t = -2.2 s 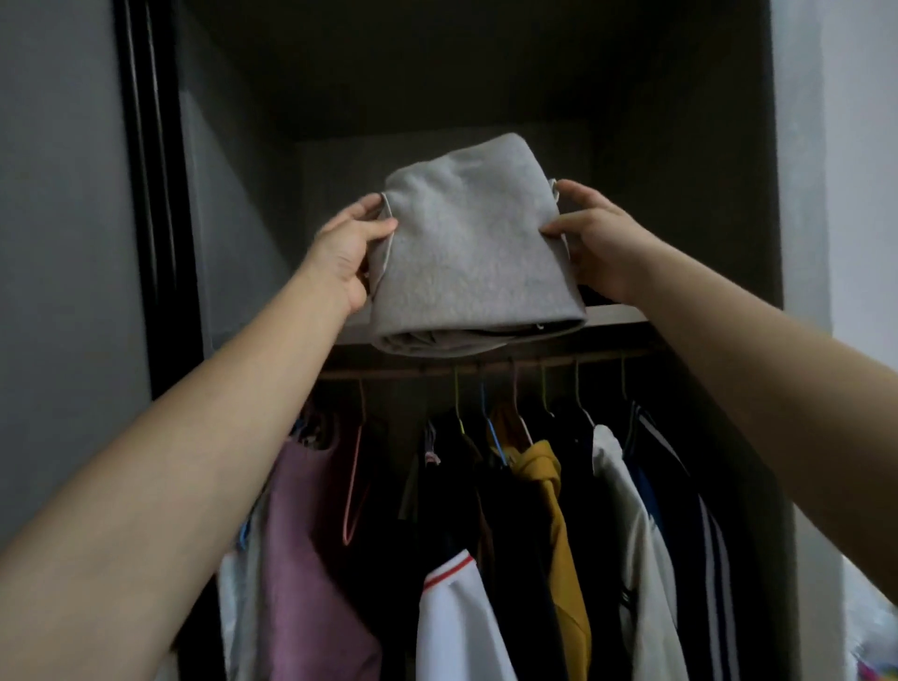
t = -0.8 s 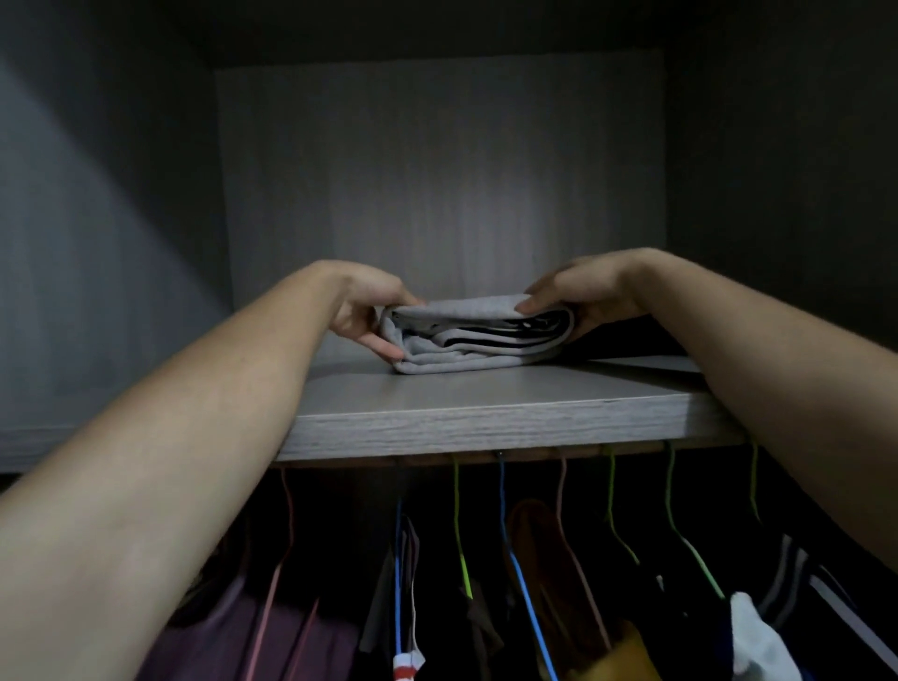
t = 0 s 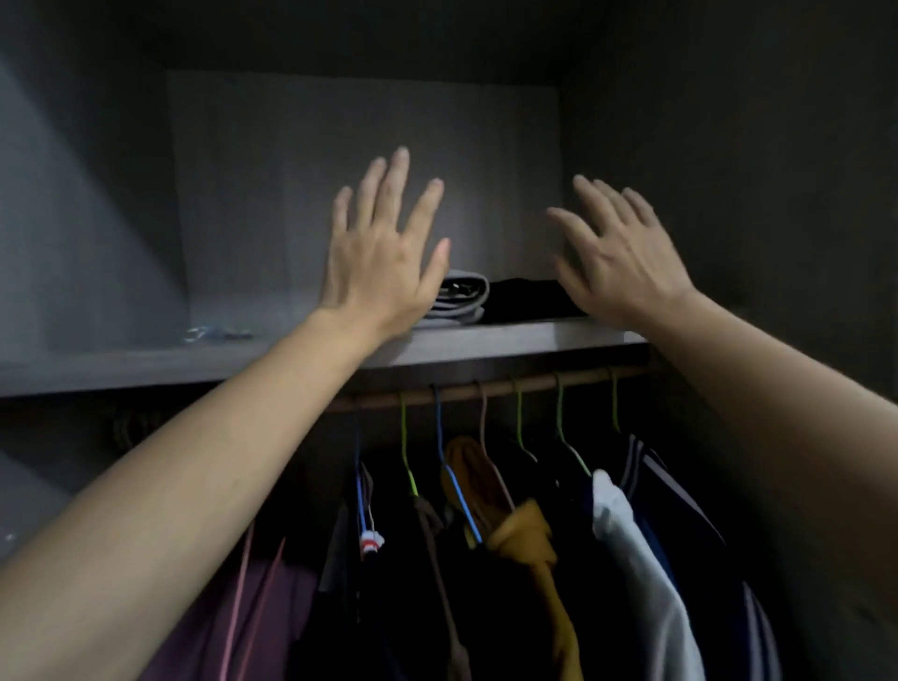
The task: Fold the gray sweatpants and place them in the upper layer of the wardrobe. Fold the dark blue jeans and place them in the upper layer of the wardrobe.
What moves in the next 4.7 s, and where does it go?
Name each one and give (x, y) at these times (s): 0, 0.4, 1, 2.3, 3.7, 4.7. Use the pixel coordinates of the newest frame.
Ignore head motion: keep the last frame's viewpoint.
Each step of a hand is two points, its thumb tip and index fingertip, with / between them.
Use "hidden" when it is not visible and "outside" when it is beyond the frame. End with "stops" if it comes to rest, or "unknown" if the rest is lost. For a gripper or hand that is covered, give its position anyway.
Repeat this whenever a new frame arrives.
left hand: (443, 242)/(429, 183) (522, 408)/(494, 332) unknown
right hand: (558, 256)/(561, 207) (704, 419)/(710, 339) unknown

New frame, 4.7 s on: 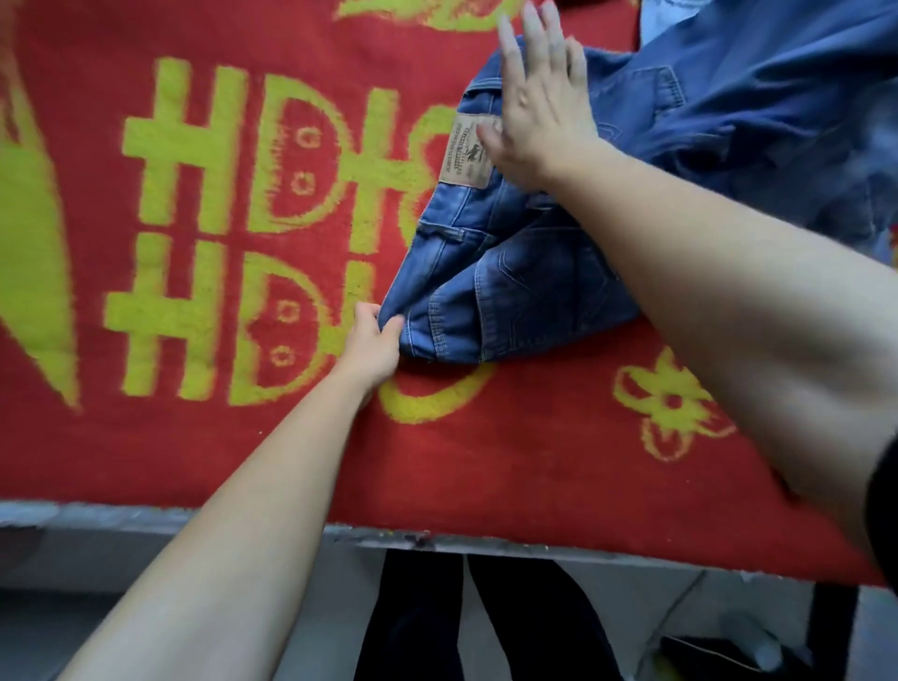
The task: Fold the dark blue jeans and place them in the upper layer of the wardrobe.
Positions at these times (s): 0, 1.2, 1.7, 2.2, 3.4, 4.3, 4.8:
dark blue jeans: (652, 147) hidden hidden outside hidden hidden hidden

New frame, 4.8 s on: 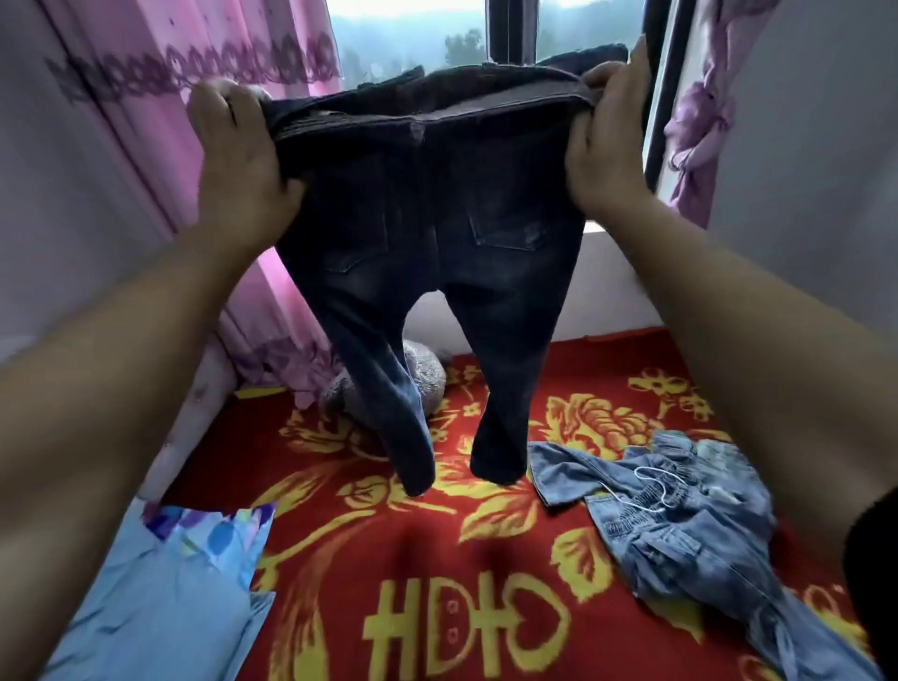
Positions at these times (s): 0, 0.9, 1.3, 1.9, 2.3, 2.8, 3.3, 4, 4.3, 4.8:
dark blue jeans: (435, 267) (465, 679) outside outside outside outside outside outside outside outside
left hand: (285, 180)/(250, 114) (327, 674)/(347, 648) outside outside outside outside outside outside outside outside
right hand: (591, 125)/(587, 87) (600, 621)/(608, 604) outside outside outside outside outside outside outside outside

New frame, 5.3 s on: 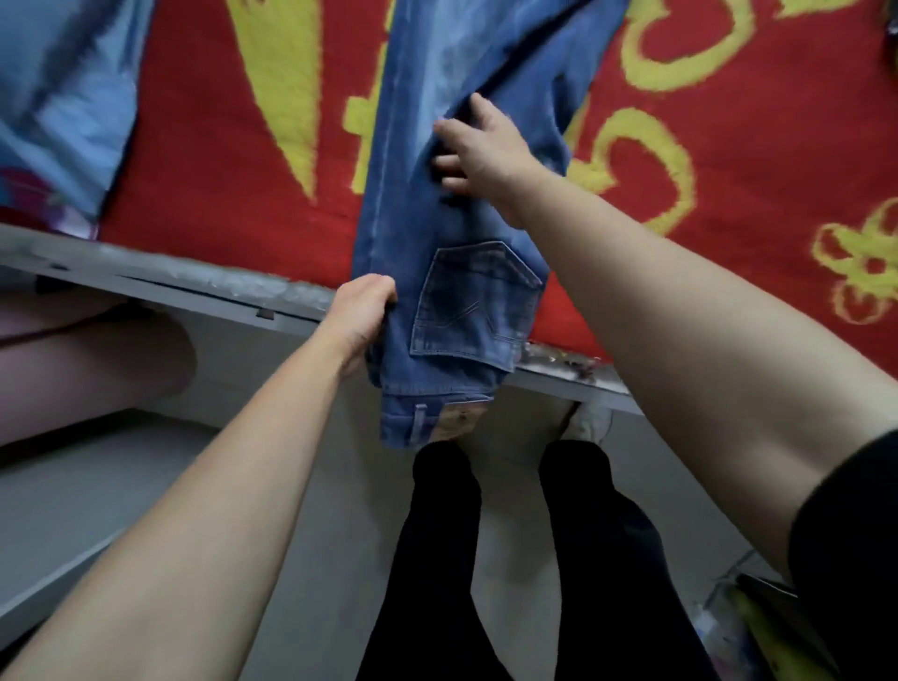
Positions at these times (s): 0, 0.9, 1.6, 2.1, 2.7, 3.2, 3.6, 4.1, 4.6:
dark blue jeans: (463, 211) (438, 196) (476, 132) (476, 90) (449, 121) (448, 117) (450, 142) (461, 127) (466, 100)
left hand: (399, 296)/(402, 297) (361, 301)/(355, 291) (431, 146)/(426, 152) (429, 129)/(423, 132) (370, 113)/(367, 129) (385, 111)/(370, 152) (376, 196)/(355, 227) (397, 125)/(367, 146) (473, 64)/(458, 77)
right hand: (437, 131)/(442, 114) (422, 257)/(416, 224) (503, 25)/(509, 43) outside (409, 4)/outside (507, 141)/(509, 192) (494, 214)/(514, 254) (505, 151)/(529, 177) outside/(507, 47)

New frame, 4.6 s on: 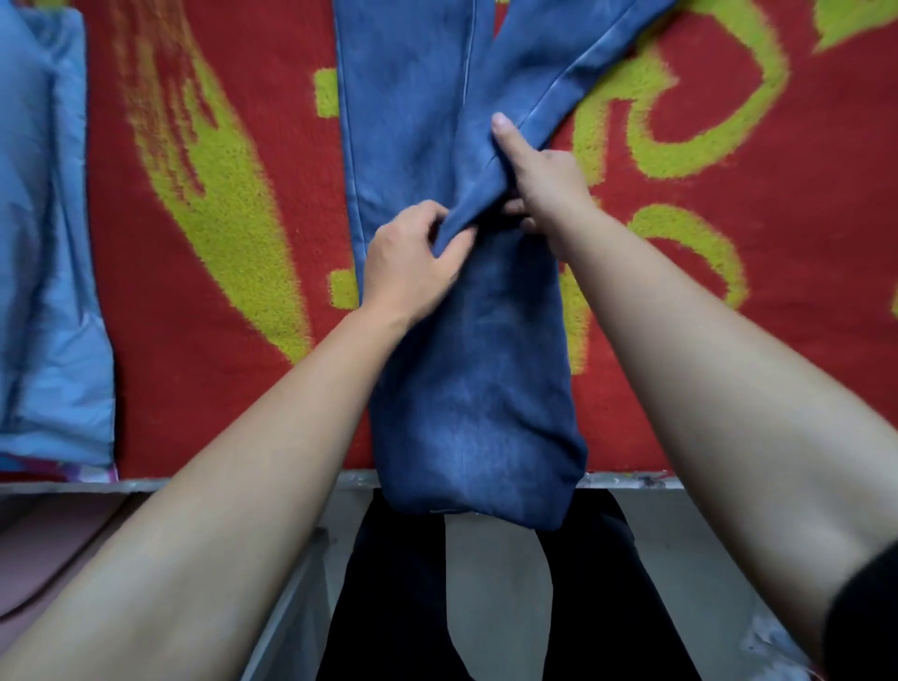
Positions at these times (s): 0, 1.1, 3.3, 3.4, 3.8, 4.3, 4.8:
dark blue jeans: (470, 267) (459, 214) hidden (443, 264) (451, 294) (457, 264) (461, 237)
left hand: (469, 227)/(451, 232) (333, 78)/(411, 120) unknown
right hand: (498, 125)/(497, 176) outside unknown

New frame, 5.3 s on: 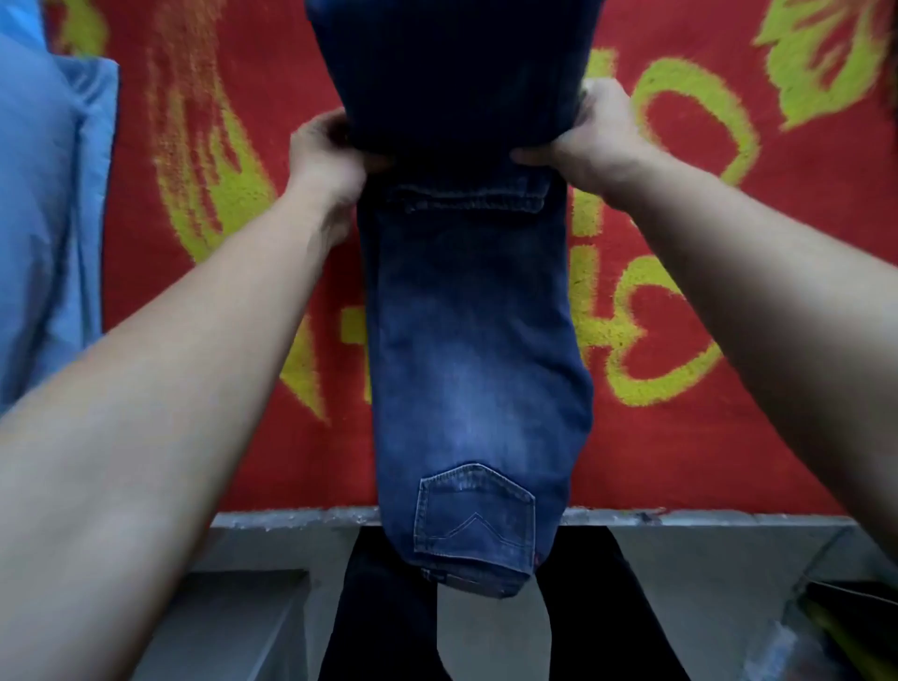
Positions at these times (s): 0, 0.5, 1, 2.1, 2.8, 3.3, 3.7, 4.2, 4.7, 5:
dark blue jeans: (473, 288) (475, 386) (470, 395) (494, 238) (491, 253) (482, 257) (492, 224) (499, 306) (502, 352) (502, 352)
left hand: (396, 181)/(386, 132) (371, 325)/(379, 312) (420, 386)/(408, 375) (430, 194)/(383, 172) (439, 259)/(423, 252) (451, 83)/(437, 84) (444, 76)/(441, 44) (414, 298)/(394, 241) (403, 432)/(405, 379) (477, 365)/(456, 304)
right hand: (512, 162)/(523, 138) (592, 314)/(549, 276) (523, 373)/(547, 398) (574, 172)/(639, 136) (558, 259)/(578, 253) (564, 44)/(589, 78) (594, 68)/(608, 35) (624, 292)/(648, 251) (596, 442)/(592, 401) (513, 420)/(550, 327)

